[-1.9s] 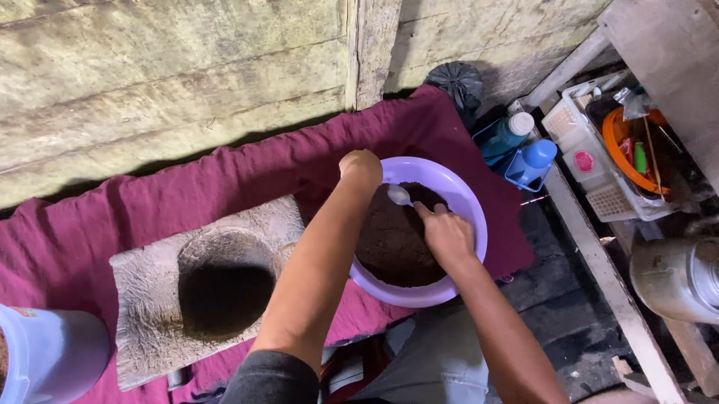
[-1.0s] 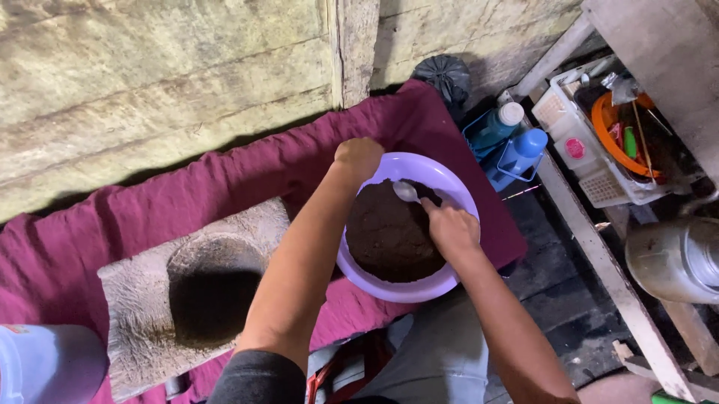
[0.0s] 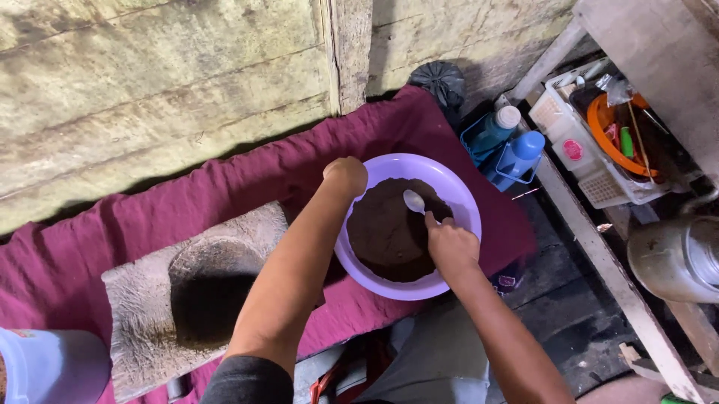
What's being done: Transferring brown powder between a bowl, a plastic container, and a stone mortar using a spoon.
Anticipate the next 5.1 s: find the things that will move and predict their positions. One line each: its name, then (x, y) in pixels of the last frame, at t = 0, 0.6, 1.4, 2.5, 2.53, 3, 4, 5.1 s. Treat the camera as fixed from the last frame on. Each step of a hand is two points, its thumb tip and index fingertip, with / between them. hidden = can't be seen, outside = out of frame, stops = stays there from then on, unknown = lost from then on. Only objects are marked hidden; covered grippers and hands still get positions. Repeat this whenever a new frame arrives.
metal spoon: (426, 213) (422, 206) (431, 200) (443, 199) (443, 201) (415, 197) (424, 196) (417, 209)
left hand: (352, 181)/(353, 184) (351, 177)/(356, 168) (347, 194)/(351, 195) (432, 155)/(438, 158) (425, 154)/(431, 157) (353, 171)/(354, 177) (360, 180)/(365, 162) (340, 195)/(351, 162)
right hand: (443, 233)/(429, 217) (438, 224)/(423, 208) (447, 224)/(433, 203) (459, 222)/(443, 199) (458, 222)/(443, 201) (432, 215)/(417, 201) (443, 216)/(425, 199) (443, 235)/(422, 214)

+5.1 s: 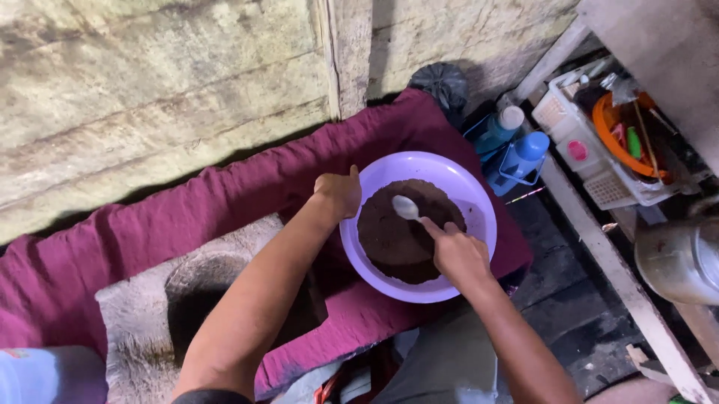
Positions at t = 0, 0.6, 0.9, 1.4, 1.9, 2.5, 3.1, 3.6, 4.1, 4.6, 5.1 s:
metal spoon: (420, 219) (404, 231) (397, 232) (417, 215) (435, 204) (439, 231) (442, 213) (419, 223) (441, 227) (406, 226) (448, 219)
left hand: (341, 204)/(352, 170) (345, 199)/(347, 178) (345, 200)/(346, 179) (346, 200)/(347, 179) (347, 201)/(347, 182) (345, 209)/(345, 197) (381, 159)/(384, 155) (339, 210)/(338, 205) (346, 198)/(341, 213) (341, 200)/(341, 214) (344, 199)/(339, 205)
right hand: (448, 245)/(425, 223) (432, 256)/(409, 236) (425, 250)/(402, 235) (441, 232)/(419, 218) (455, 229)/(437, 209) (457, 254)/(441, 233) (455, 237)/(441, 215) (436, 247)/(422, 228) (454, 249)/(444, 229) (427, 245)/(409, 228) (476, 258)/(470, 237)

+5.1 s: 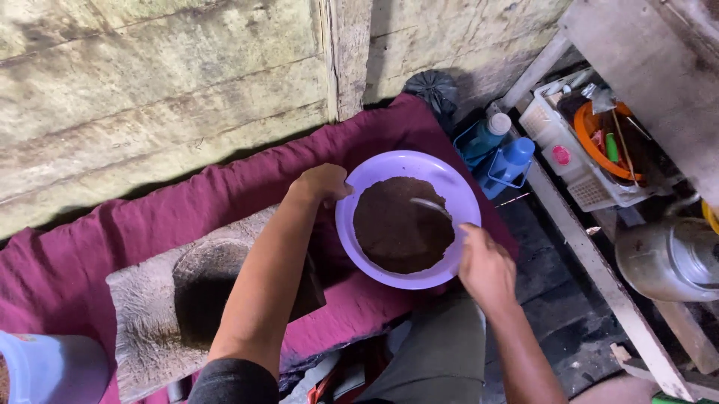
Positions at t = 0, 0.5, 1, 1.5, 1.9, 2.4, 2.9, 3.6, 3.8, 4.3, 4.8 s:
metal spoon: (443, 211) (458, 235) (467, 224) (479, 213) (479, 215) (346, 251) (266, 263) (284, 272) stops
rectangular stone mortar: (213, 295) (213, 295) (213, 295) (213, 295) (213, 295) (217, 302) (211, 306) (248, 284) (257, 280) (252, 284) (245, 286)
left hand: (346, 191)/(340, 197) (353, 191)/(342, 203) (353, 193)/(344, 196) (251, 193)/(254, 191) (136, 256)/(140, 249) (131, 334)/(94, 291) (124, 337)/(90, 294) (149, 313)/(131, 272) (151, 317)/(140, 277) (140, 327)/(162, 291) (120, 324)/(148, 290)
right hand: (468, 247)/(463, 227) (485, 262)/(480, 252) (491, 248)/(488, 244) (471, 243)/(485, 236) (471, 242)/(481, 239) (361, 267)/(360, 264) (283, 252)/(274, 241) (315, 258)/(316, 213) (321, 248)/(321, 207) (314, 259)/(314, 216) (317, 261)/(319, 218)

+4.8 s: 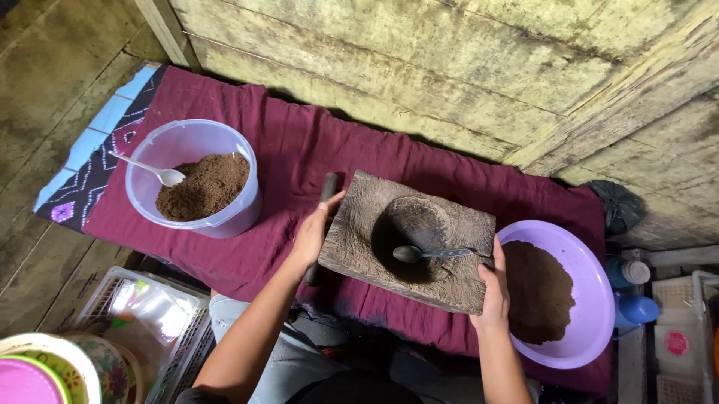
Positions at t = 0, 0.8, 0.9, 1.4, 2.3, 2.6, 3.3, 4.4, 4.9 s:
metal spoon: (434, 255) (434, 255) (434, 255) (427, 253) (369, 231) hidden hidden (396, 225) (244, 183)
dark cylindrical pestle: (324, 208) (332, 217) (329, 223) (297, 274) stops
translucent plastic container: (193, 178) (193, 178) (193, 178) (193, 178) (206, 179) (208, 176) (270, 211) (259, 212) (259, 212)
white plastic spoon: (149, 168) (149, 168) (149, 168) (149, 168) (149, 168) (149, 168) (149, 168) (225, 208) (238, 201)
left hand: (323, 203)/(344, 193) (327, 221)/(327, 205) (325, 224)/(326, 207) (244, 240)/(255, 236) (121, 188)/(123, 176) (100, 175)/(125, 172) (197, 214)/(201, 199) (204, 206)/(204, 200) (211, 199)/(209, 207)
right hand: (482, 267)/(495, 236) (482, 266)/(495, 235) (481, 266)/(496, 240) (444, 258)/(447, 246) (367, 183)/(353, 174) (286, 150)/(284, 150) (306, 199)/(308, 182) (410, 222)/(415, 225) (262, 180)/(256, 182)

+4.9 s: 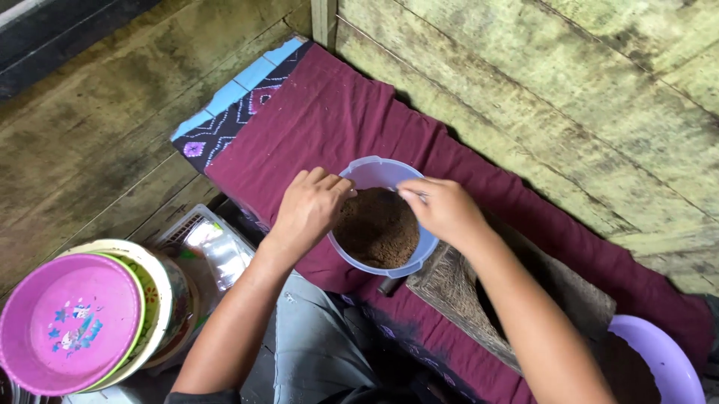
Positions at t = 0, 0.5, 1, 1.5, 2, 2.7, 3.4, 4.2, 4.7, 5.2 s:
metal spoon: (402, 192) (406, 198) (403, 199) (387, 220) (390, 223) (385, 221) (382, 239) (380, 214) (400, 227) (394, 218)
white plastic spoon: (352, 192) (349, 204) (351, 202) (353, 199) hidden hidden hidden hidden hidden (360, 211)
left hand: (352, 191)/(346, 196) (344, 205)/(340, 212) (348, 204)/(345, 210) (353, 197)/(348, 202) (358, 201)/(354, 210) (347, 203)/(345, 206) (350, 203)/(349, 203) (344, 205)/(340, 209) (345, 234)/(338, 240) (359, 214)/(350, 219)
right hand: (406, 189)/(397, 189) (416, 217)/(412, 211) (398, 216)/(406, 225) (389, 216)/(385, 227) (397, 228)/(398, 233) (397, 219)/(391, 223) (384, 222)/(386, 233) (392, 211)/(384, 213) (404, 228)/(409, 231) (393, 214)/(406, 239)

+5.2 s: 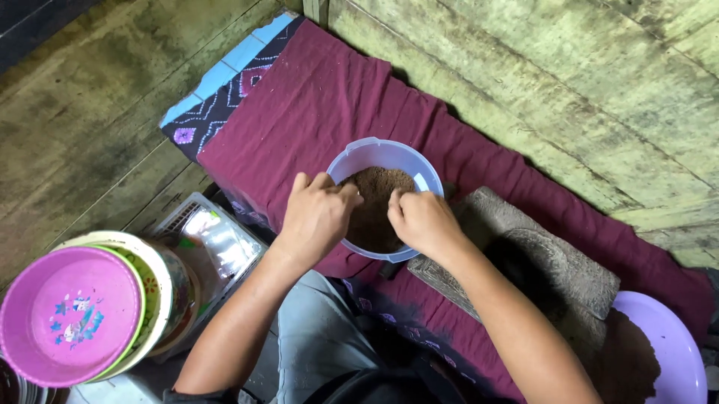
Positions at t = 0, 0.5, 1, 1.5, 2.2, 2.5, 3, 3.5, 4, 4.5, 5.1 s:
metal spoon: (393, 202) (387, 173) (395, 221) (388, 195) (386, 227) (385, 244) (392, 183) (410, 243) (410, 203) (391, 219) (400, 205)
white plastic spoon: (358, 195) (352, 182) (361, 203) hidden hidden hidden hidden (354, 225) (350, 218) (353, 213) (337, 195)
left hand: (357, 198)/(348, 204) (350, 181)/(342, 188) (358, 204)/(350, 209) (357, 181)/(349, 186) (350, 200)/(345, 207) (358, 219)/(353, 227) (363, 167)/(358, 177) (347, 236)/(343, 242) (349, 214)/(343, 218) (354, 207)/(351, 211) (344, 206)/(344, 209)
right hand: (392, 197)/(406, 222) (390, 173)/(383, 173) (398, 221)/(404, 229) (390, 192)/(389, 196) (405, 210)/(404, 223) (387, 247)/(387, 248) (391, 178)/(388, 180) (417, 253)/(405, 246) (414, 208)/(411, 206) (394, 221)/(392, 223) (400, 206)/(406, 217)

